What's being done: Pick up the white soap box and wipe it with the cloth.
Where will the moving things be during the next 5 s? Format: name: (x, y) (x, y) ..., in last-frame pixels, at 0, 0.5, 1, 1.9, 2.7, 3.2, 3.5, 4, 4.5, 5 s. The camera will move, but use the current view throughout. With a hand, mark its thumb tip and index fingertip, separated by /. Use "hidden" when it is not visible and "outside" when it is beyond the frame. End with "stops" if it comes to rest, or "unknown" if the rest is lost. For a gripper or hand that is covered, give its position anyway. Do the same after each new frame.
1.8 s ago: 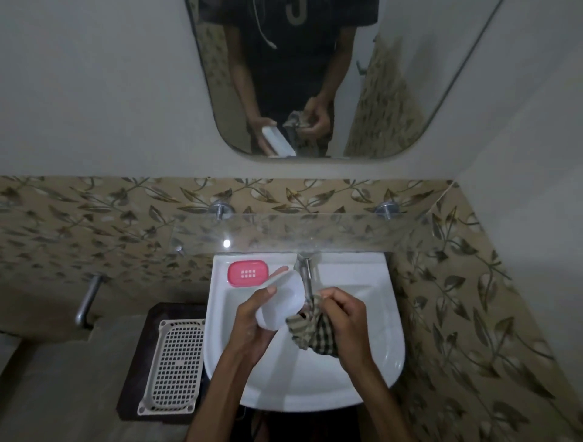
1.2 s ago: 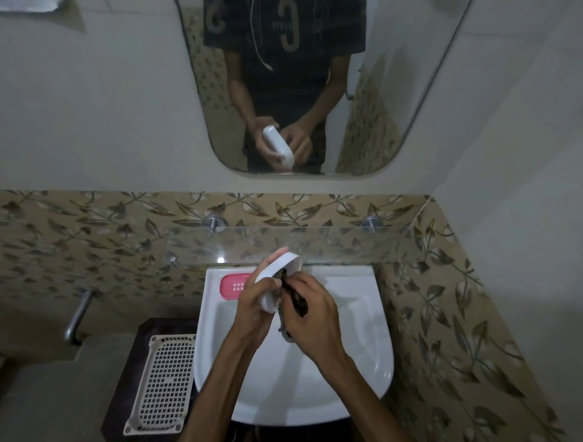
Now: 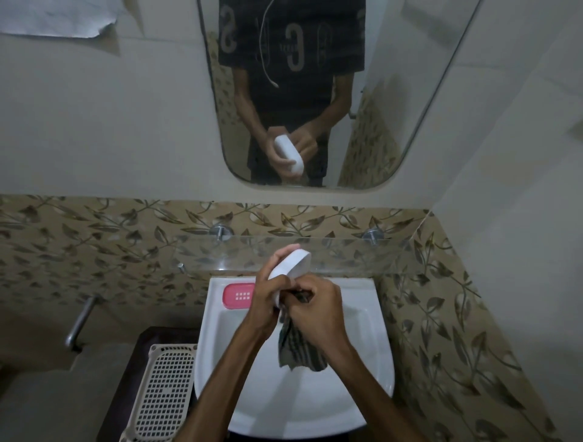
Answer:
white soap box half: (290, 268) (281, 271) (285, 258) (284, 264) (282, 267) (281, 260) (281, 264) (275, 257) (263, 268) (287, 268)
checked cloth: (299, 339) (300, 302) (287, 286) (289, 328) (306, 294) (279, 335) (297, 298) (289, 318) (286, 330) (282, 338)
left hand: (294, 282)/(301, 250) (281, 273)/(292, 247) (282, 270)/(295, 251) (281, 248)/(289, 252) (283, 257)/(288, 272) (272, 244)/(286, 252) (269, 247)/(294, 250) (267, 251)/(296, 246) (260, 244)/(290, 255) (281, 260)/(297, 247)
right hand: (287, 293)/(280, 291) (295, 276)/(292, 269) (275, 272)/(269, 264) (281, 299)/(278, 284) (292, 300)/(283, 299) (276, 292)/(269, 285) (279, 291)/(276, 284) (263, 272)/(264, 264) (277, 288)/(262, 281) (272, 284)/(269, 276)

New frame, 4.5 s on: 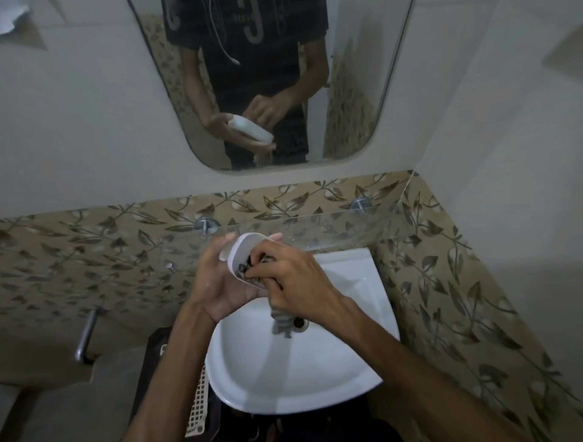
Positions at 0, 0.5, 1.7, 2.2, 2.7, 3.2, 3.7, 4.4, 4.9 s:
white soap box half: (249, 257) (273, 253) (279, 270) (277, 265) (272, 273) (278, 284) (283, 272) (277, 270) (275, 263)
checked cloth: (281, 314) (278, 323) (294, 314) (292, 306) (298, 291) (297, 297) (300, 318) (292, 327) (290, 334)
left hand: (241, 234)/(275, 239) (264, 246)/(280, 230) (276, 257)/(282, 250) (287, 258)/(288, 249) (269, 247)/(291, 261) (269, 249)/(289, 254) (278, 243)/(294, 253) (268, 246)/(284, 254) (257, 252)/(276, 255)
right hand: (266, 275)/(249, 270) (260, 271)/(256, 264) (282, 287)/(274, 291) (285, 262)/(272, 260) (280, 280)/(274, 267) (285, 254)/(279, 246) (304, 244)/(297, 232) (284, 268)/(274, 253) (284, 285)/(274, 271)

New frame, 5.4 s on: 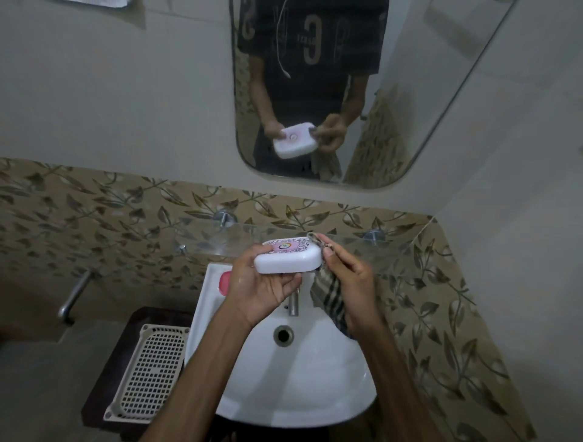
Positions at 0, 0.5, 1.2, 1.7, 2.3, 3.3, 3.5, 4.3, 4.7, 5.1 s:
white soap box half: (288, 255) (285, 257) (294, 256) (294, 255) (293, 296) (290, 275) (284, 260) (290, 255) (287, 284) (291, 301)
checked cloth: (330, 293) (297, 315) (308, 310) (299, 317) (322, 315) (311, 321) (296, 322) (302, 330) (323, 326) (309, 346)
left hand: (277, 248)/(296, 249) (282, 249)/(292, 246) (295, 252)/(315, 254) (263, 239)/(304, 249) (282, 299)/(313, 283) (291, 267)/(301, 261) (290, 253)/(294, 251) (292, 263)/(303, 256) (268, 260)/(289, 263) (290, 276)/(299, 276)
right hand: (324, 251)/(318, 236) (318, 264)/(320, 242) (326, 260)/(326, 240) (315, 266)/(312, 246) (329, 266)/(319, 250) (315, 267)/(311, 259) (297, 290)/(292, 279) (309, 282)/(306, 269) (321, 282)/(314, 272) (312, 293)/(309, 282)

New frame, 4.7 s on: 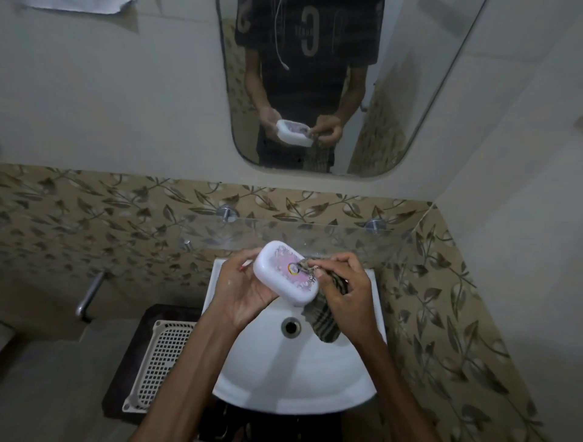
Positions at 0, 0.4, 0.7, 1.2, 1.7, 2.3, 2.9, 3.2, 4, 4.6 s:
white soap box half: (286, 272) (291, 289) (288, 278) (287, 258) (293, 253) (280, 253) (283, 259) (290, 253) (273, 267) (259, 297)
checked cloth: (322, 312) (309, 332) (304, 328) (299, 287) (290, 274) (297, 273) (295, 300) (297, 316) (279, 336) (284, 359)
left hand: (266, 250)/(288, 253) (288, 265)/(298, 266) (279, 270)/(293, 260) (268, 253)/(283, 243) (272, 254)/(290, 249) (271, 253)/(283, 243) (269, 256)/(283, 250) (281, 250)/(295, 247) (283, 259)/(297, 262) (270, 282)/(273, 293)
right hand: (319, 269)/(312, 260) (312, 282)/(308, 271) (315, 277)/(312, 263) (306, 264)/(301, 251) (290, 270)/(280, 257) (288, 252)/(279, 239) (294, 267)/(285, 251) (307, 267)/(308, 251) (294, 282)/(286, 264) (289, 316)/(273, 306)

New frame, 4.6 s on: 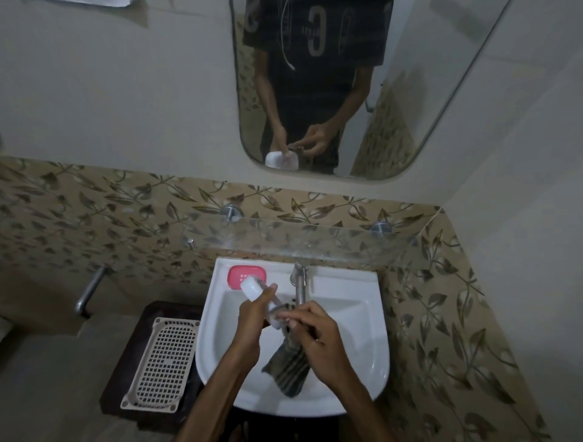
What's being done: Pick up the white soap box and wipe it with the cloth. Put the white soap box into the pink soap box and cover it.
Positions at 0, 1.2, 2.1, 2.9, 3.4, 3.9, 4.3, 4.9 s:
white soap box half: (263, 300) (258, 318) (260, 309) (243, 292) (228, 291) (217, 300) (237, 300) hidden
pink perforated soap box half: (246, 276) (246, 276) (246, 276) (246, 276) (244, 271) (240, 277) (247, 293) (265, 289)
checked cloth: (289, 365) (348, 284) (338, 282) stops
left hand: (276, 285)/(278, 297) (272, 305)/(261, 311) (275, 298)/(254, 303) (228, 301)/(222, 297) (235, 298)/(230, 285) (223, 312)/(220, 294) (245, 312)/(245, 287) (260, 294)/(274, 280)
right hand: (294, 321)/(279, 311) (356, 278)/(360, 274) (335, 291)/(341, 279) (260, 299)/(256, 293) (256, 277)/(258, 278) (237, 294)/(247, 272) (239, 298)/(243, 283) (257, 307)/(261, 270)

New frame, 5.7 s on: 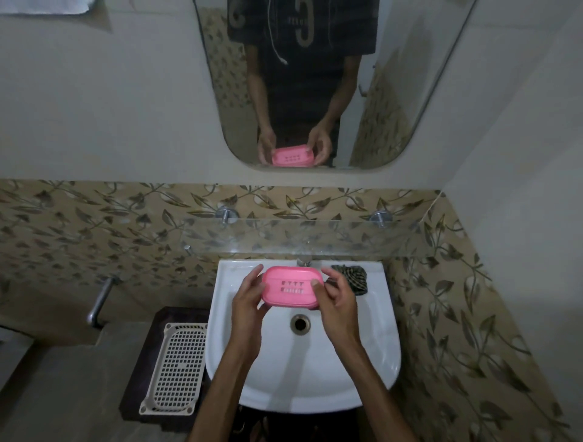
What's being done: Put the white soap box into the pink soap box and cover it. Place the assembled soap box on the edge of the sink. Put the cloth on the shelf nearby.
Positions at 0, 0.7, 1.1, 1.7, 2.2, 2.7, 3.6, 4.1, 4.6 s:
pink perforated soap box half: (292, 286) (307, 234) stops
checked cloth: (353, 278) (353, 278) (353, 278) (345, 276) (340, 275) (355, 274) (313, 316) (285, 319) (173, 355)
left hand: (267, 281)/(268, 267) (282, 234)/(290, 217) (279, 232)/(277, 217) (286, 245)/(282, 222) (275, 313)/(284, 301) (284, 325)/(294, 317) (284, 320)/(292, 316) (252, 330)/(251, 324) (165, 384)/(162, 381)
right hand: (314, 282)/(319, 271) (334, 235)/(328, 224) (334, 231)/(336, 221) (334, 249)/(335, 230) (344, 288)/(351, 276) (367, 273)/(365, 266) (343, 304)/(344, 298) (315, 307)/(311, 298) (186, 323)/(183, 323)

